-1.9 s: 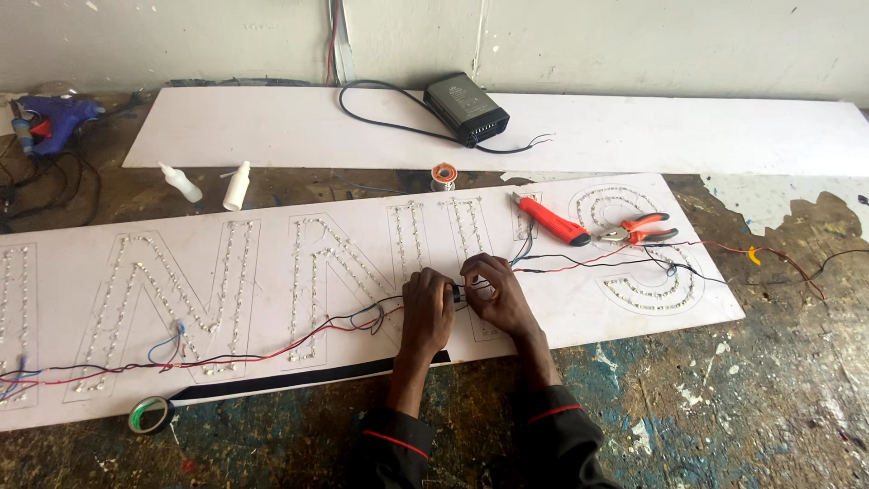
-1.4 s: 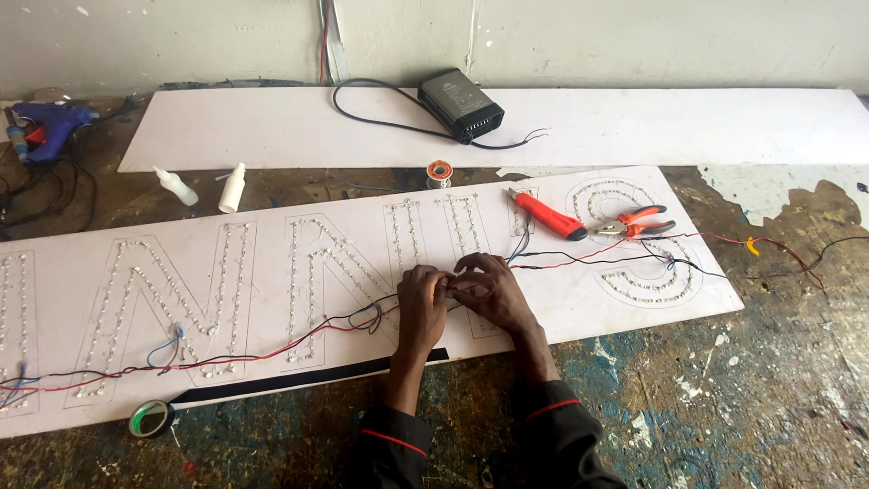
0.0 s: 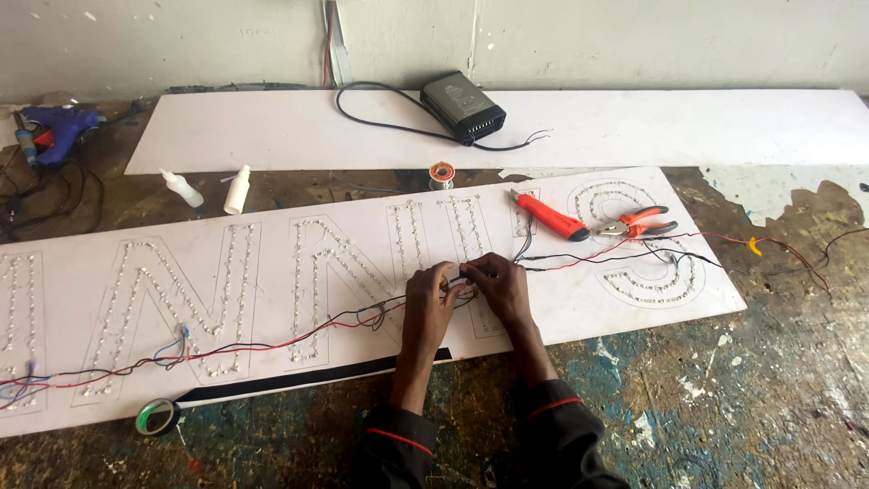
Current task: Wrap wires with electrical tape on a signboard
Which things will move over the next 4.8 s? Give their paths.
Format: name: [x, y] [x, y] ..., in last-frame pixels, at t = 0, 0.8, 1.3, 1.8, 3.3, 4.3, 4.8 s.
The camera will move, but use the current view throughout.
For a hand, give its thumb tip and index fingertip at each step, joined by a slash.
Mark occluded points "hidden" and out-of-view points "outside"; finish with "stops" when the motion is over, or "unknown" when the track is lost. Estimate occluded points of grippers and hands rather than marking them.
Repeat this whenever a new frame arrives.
right hand: [462, 268]/[466, 268] [468, 265]/[475, 265] [460, 281]/[457, 278] [459, 280]/[462, 286] [464, 273]/[460, 269] [460, 279]/[457, 278] [457, 284]/[460, 271]

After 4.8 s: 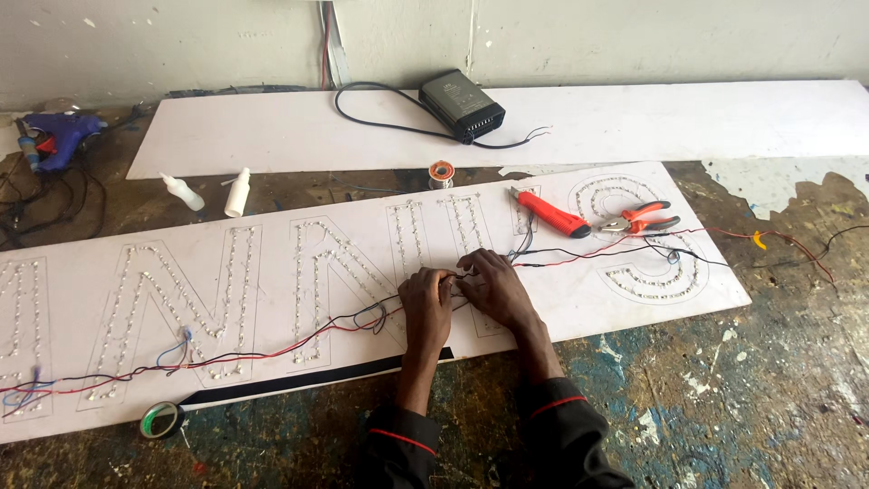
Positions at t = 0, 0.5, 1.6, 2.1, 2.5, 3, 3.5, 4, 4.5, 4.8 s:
left hand: [453, 279]/[452, 277] [453, 284]/[453, 279] [454, 281]/[450, 279] [455, 285]/[450, 282] [451, 282]/[450, 280] [447, 286]/[449, 281] [437, 286]/[441, 279] [483, 341]/[482, 339] [453, 358]/[450, 355] [449, 356]/[446, 359]
right hand: [458, 283]/[460, 271] [466, 282]/[462, 279] [460, 277]/[459, 277] [464, 285]/[459, 285] [466, 282]/[458, 280] [467, 281]/[463, 279] [467, 282]/[458, 277] [477, 282]/[465, 286] [457, 319]/[442, 320] [456, 321]/[440, 322]

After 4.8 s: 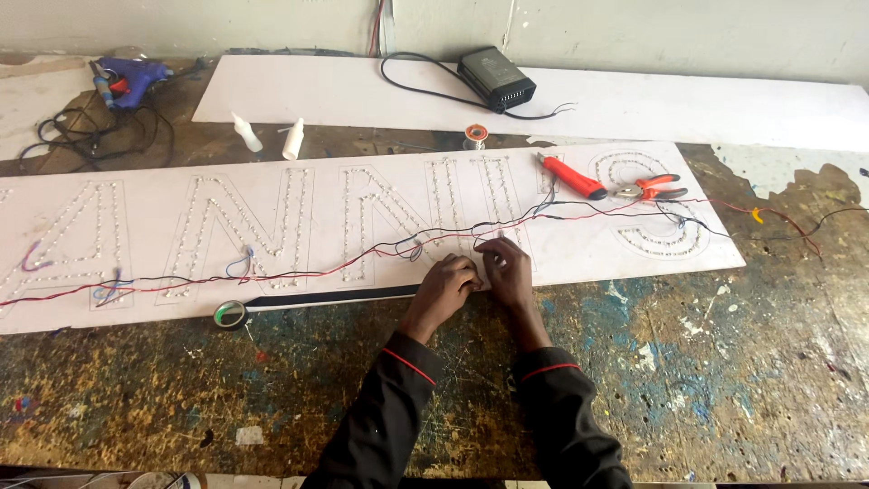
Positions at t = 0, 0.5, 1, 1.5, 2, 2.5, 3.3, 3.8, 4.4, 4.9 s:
red utility knife: [572, 177] [563, 172] [566, 174] [591, 175] [591, 221] [573, 219] [476, 271] [469, 314] [464, 318] [461, 319]
left hand: [478, 283]/[475, 286] [483, 277]/[483, 279] [580, 210]/[559, 188] [580, 234]/[559, 188] [566, 242]/[547, 212] [517, 267]/[519, 250] [438, 283]/[438, 279] [435, 285]/[435, 280] [429, 291]/[433, 285] [429, 291]/[434, 286]
right hand: [487, 251]/[473, 250] [565, 179]/[569, 164] [565, 186]/[577, 167] [590, 181]/[604, 175] [593, 230]/[601, 225] [581, 224]/[590, 222] [473, 296]/[486, 259] [463, 332]/[464, 300] [454, 336]/[456, 307] [455, 335]/[456, 306]

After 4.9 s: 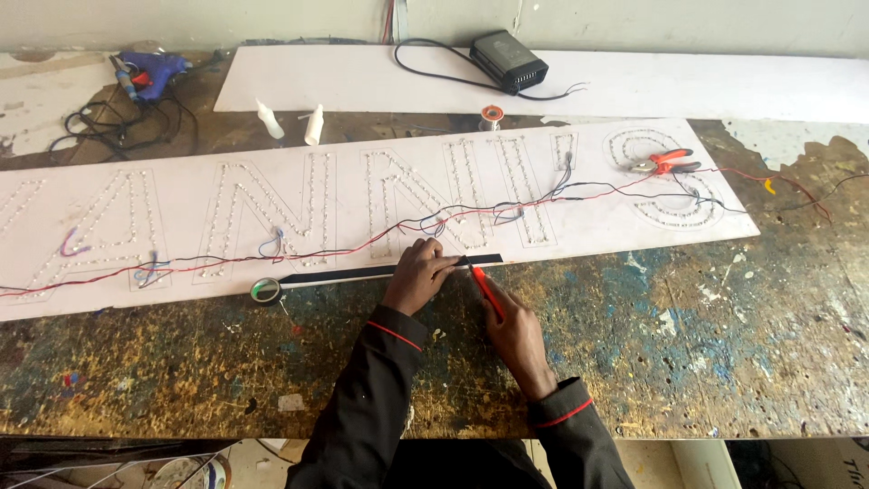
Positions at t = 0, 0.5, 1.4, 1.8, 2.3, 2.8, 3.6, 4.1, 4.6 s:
red utility knife: [486, 291] [485, 290] [494, 300] [492, 300] [453, 298] [442, 296] [439, 290] [443, 294] [457, 312]
left hand: [454, 265]/[458, 260] [453, 265]/[461, 260] [451, 265]/[459, 256] [432, 264]/[439, 259] [408, 270]/[416, 264] [409, 272]/[414, 263] [407, 272]/[417, 265] [410, 270]/[418, 263] [386, 272]/[392, 266]
right hand: [482, 304]/[482, 277] [481, 307]/[479, 278] [488, 317]/[490, 286] [484, 318]/[488, 289] [447, 316]/[446, 284] [440, 313]/[440, 283] [442, 312]/[434, 279] [444, 315]/[436, 285] [450, 329]/[451, 292]

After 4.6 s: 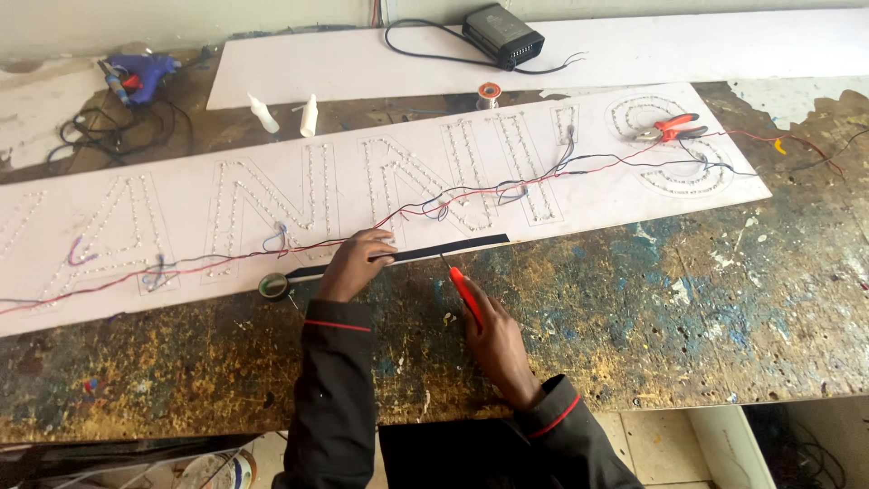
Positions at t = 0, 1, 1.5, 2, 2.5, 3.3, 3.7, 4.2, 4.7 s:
red utility knife: [466, 293] [405, 287] [401, 282] [398, 282] [403, 288] [419, 296] [394, 300] [364, 290] [361, 288]
left hand: [392, 260]/[397, 254] [375, 259]/[375, 255] [375, 255]/[376, 255] [376, 257]/[377, 253] [376, 255]/[378, 252] [360, 259]/[368, 251] [339, 257]/[345, 262] [335, 260]/[336, 262] [335, 261]/[336, 264]
right hand: [460, 311]/[459, 274] [409, 304]/[403, 271] [408, 301]/[399, 270] [406, 301]/[397, 271] [409, 306]/[402, 276] [422, 315]/[421, 277] [404, 317]/[394, 279] [376, 307]/[361, 268] [372, 304]/[359, 266]

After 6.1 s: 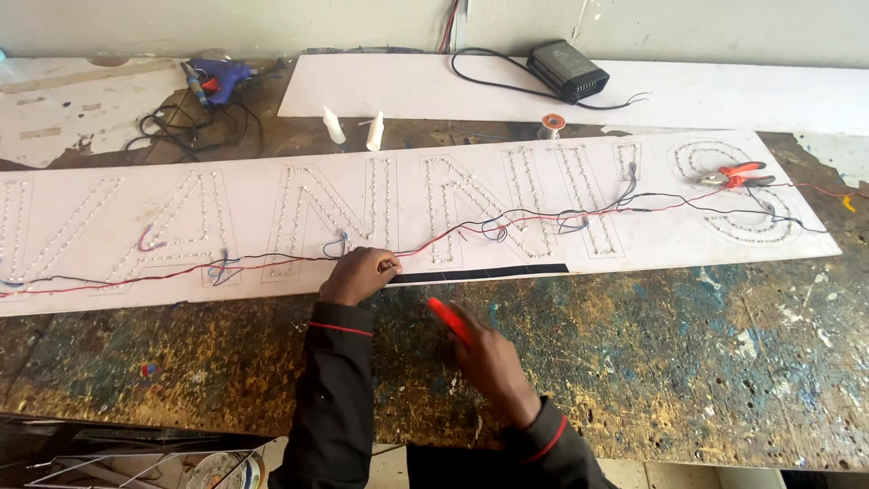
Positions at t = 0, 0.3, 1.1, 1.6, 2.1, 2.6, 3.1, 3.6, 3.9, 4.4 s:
red utility knife: [451, 321] [545, 321] [684, 307] [684, 307] [684, 307] [684, 307] [684, 307] [684, 307] [684, 307] [676, 287]
small piece of black tape: [551, 268] [551, 268] [564, 271] [568, 271] [574, 270] [574, 269] [569, 268] [573, 272] hidden hidden
left hand: [396, 269]/[398, 270] [399, 273]/[401, 272] [562, 268]/[555, 266] [570, 271]/[561, 275] [564, 266]/[556, 267] [568, 266]/[556, 270] [572, 272]/[566, 272] [569, 270]/[567, 276] [569, 271]/[565, 279] [556, 260]/[548, 266]
right hand: [461, 337]/[448, 299] [548, 341]/[539, 311] [607, 241]/[599, 231] [597, 246]/[592, 239] [602, 244]/[597, 238] [601, 246]/[595, 238] [603, 245]/[597, 237] [611, 248]/[609, 235] [622, 258]/[637, 239] [631, 269]/[648, 252]

